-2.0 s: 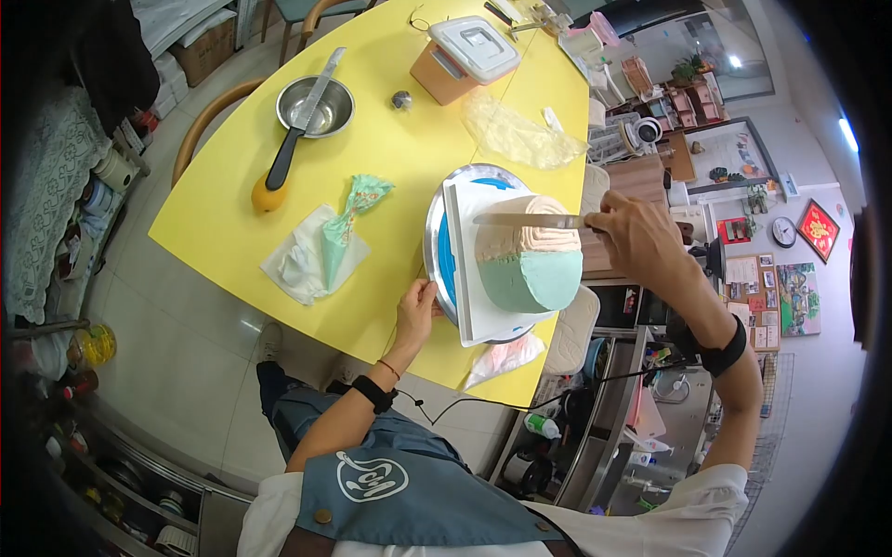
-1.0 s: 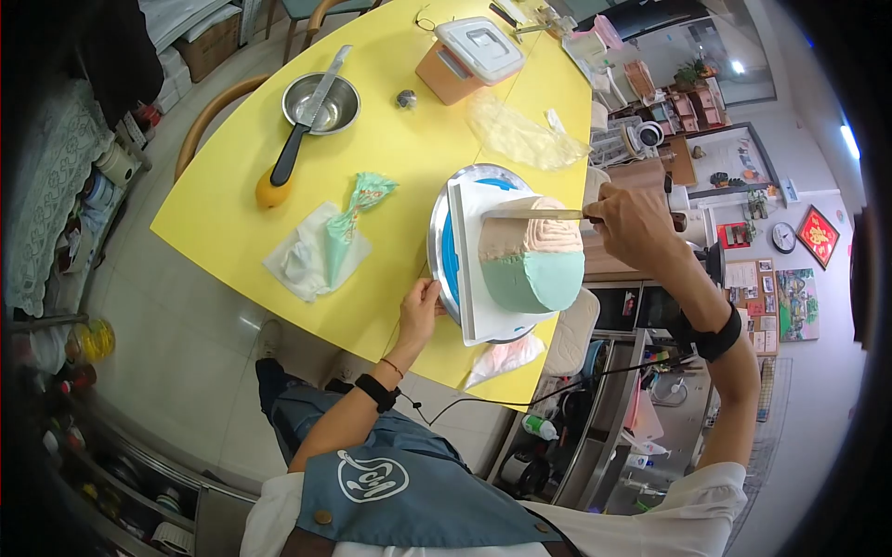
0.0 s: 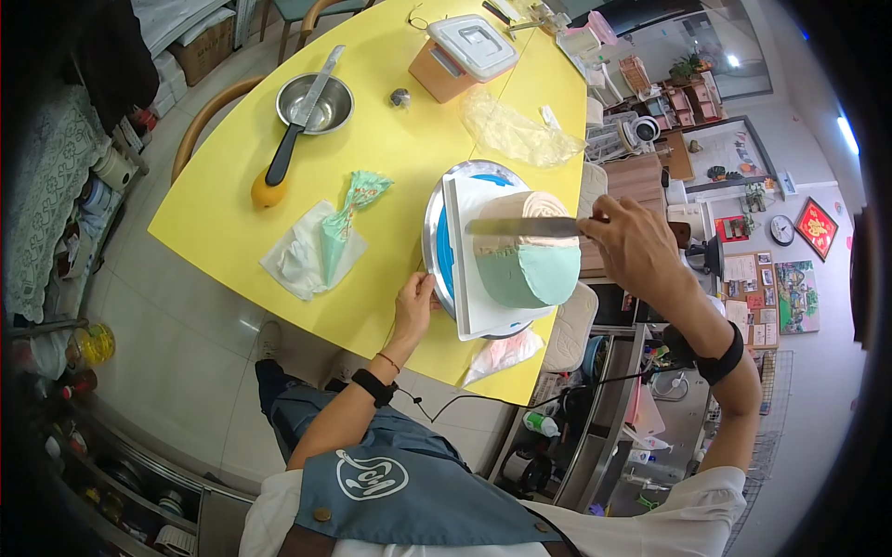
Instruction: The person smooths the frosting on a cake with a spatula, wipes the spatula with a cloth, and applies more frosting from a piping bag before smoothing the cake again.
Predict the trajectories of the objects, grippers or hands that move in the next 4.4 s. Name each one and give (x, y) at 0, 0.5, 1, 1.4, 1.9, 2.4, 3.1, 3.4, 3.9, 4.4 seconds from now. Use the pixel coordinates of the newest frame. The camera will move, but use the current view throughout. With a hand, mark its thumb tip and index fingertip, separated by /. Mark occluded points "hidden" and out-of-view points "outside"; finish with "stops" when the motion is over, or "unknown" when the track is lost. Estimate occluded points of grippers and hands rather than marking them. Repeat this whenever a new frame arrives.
metal icing spatula with wooden handle: (555, 227) (559, 203) (553, 203) (553, 218) (555, 252) (553, 192) (548, 212) (553, 239) (554, 209) (551, 206)
left hand: (431, 275)/(436, 281) (452, 315)/(458, 321) (448, 307)/(453, 313) (434, 284)/(441, 291) (428, 270)/(436, 278) (433, 300)/(445, 303) (435, 288)/(441, 298) stops
right hand: (602, 241)/(591, 231) (614, 211)/(603, 201) (600, 208)/(590, 201) (604, 225)/(596, 223) (603, 260)/(591, 251) (609, 198)/(596, 192) (598, 220)/(590, 218) (601, 244)/(586, 238) (596, 219)/(589, 212) (596, 215)/(592, 211)

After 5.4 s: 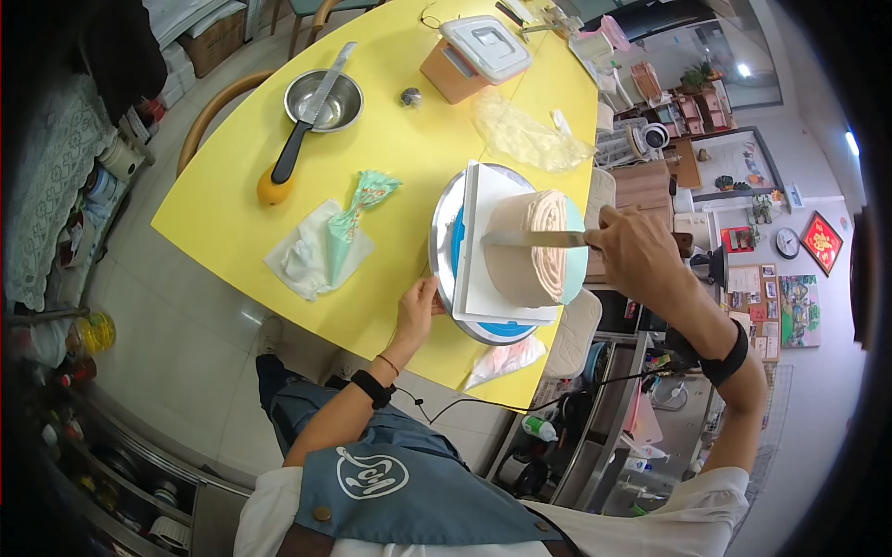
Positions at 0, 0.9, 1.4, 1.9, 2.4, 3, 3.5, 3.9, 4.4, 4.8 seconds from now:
metal icing spatula with wooden handle: (564, 240) (584, 235) (576, 195) (566, 204) (564, 200) (559, 235) (559, 203) (560, 230) (562, 231) (559, 207)
left hand: (432, 277)/(439, 290) (433, 280)/(441, 292) (447, 308)/(453, 319) (449, 303)/(451, 312) (457, 314)/(459, 319) (455, 312)/(457, 317) (455, 312)/(456, 319) (445, 296)/(448, 305) (444, 295)/(448, 304) (461, 323)/(465, 322)
right hand: (613, 247)/(601, 243) (628, 250)/(612, 238) (628, 208)/(617, 197) (614, 213)/(601, 205) (620, 209)/(608, 202) (612, 236)/(600, 232) (609, 212)/(602, 208) (610, 244)/(601, 233) (605, 239)/(593, 228) (609, 211)/(593, 205)

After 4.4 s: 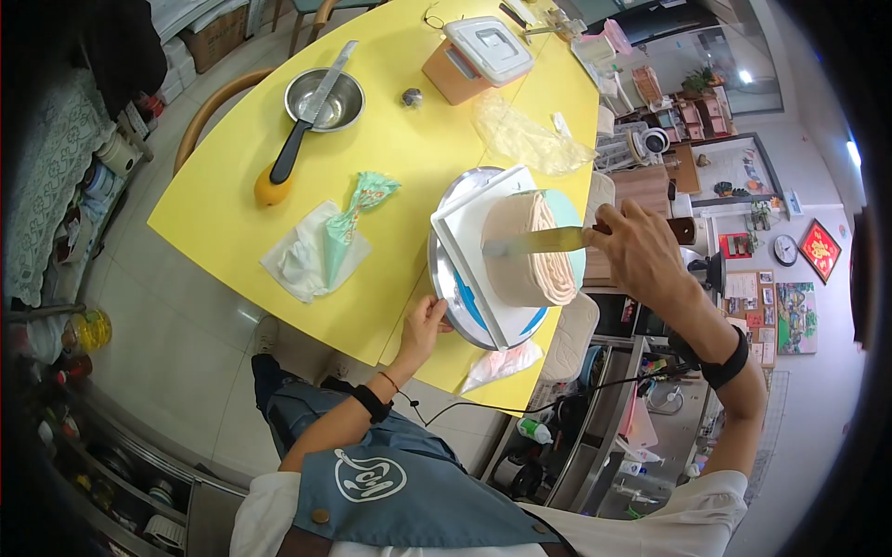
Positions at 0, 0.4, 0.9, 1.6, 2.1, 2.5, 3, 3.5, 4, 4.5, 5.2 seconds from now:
metal icing spatula with wooden handle: (564, 240) (561, 215) (564, 207) (555, 206) (558, 216) (556, 217) (563, 252) (578, 227) (573, 229) (574, 210) (570, 207)
left hand: (443, 300)/(446, 309) (459, 328)/(463, 327) (459, 329)/(462, 329) (460, 327)/(462, 327) (457, 325)/(459, 325) (454, 320)/(455, 323) (430, 278)/(436, 279) (440, 302)/(444, 307) (442, 307)/(446, 313) (444, 312)/(448, 317) (446, 314)/(450, 318)
right hand: (608, 248)/(596, 237) (612, 220)/(596, 213) (611, 213)/(602, 206) (605, 214)/(597, 207) (609, 225)/(599, 217) (607, 231)/(601, 223) (613, 258)/(593, 252) (630, 239)/(617, 230) (634, 242)/(617, 231) (627, 218)/(614, 206) (624, 212)/(613, 208)

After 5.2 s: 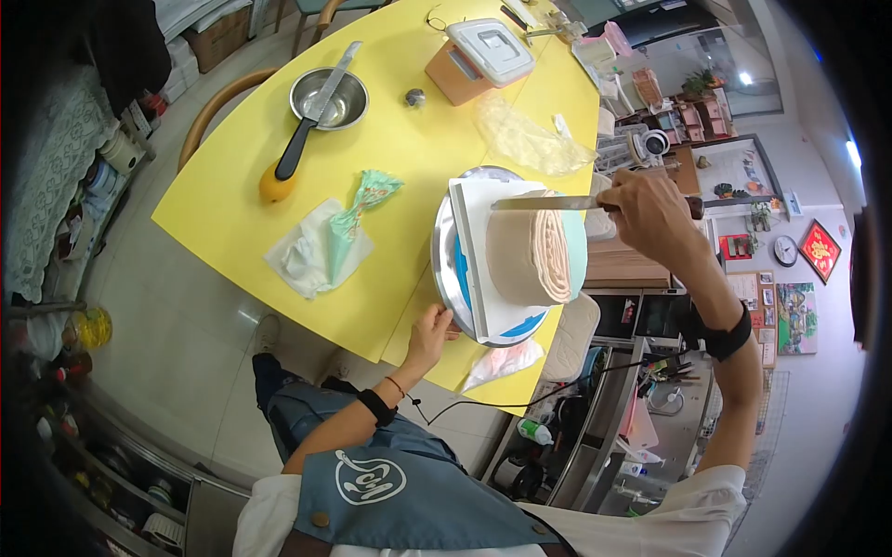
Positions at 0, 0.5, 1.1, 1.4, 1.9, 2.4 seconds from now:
metal icing spatula with wooden handle: (571, 203) (560, 202) (562, 239) (565, 263) (565, 246) (564, 253)
right hand: (624, 207)/(613, 203) (608, 205)/(598, 196) (601, 257)/(597, 246) (606, 276)/(593, 268) (618, 257)/(598, 250) (603, 264)/(606, 265)

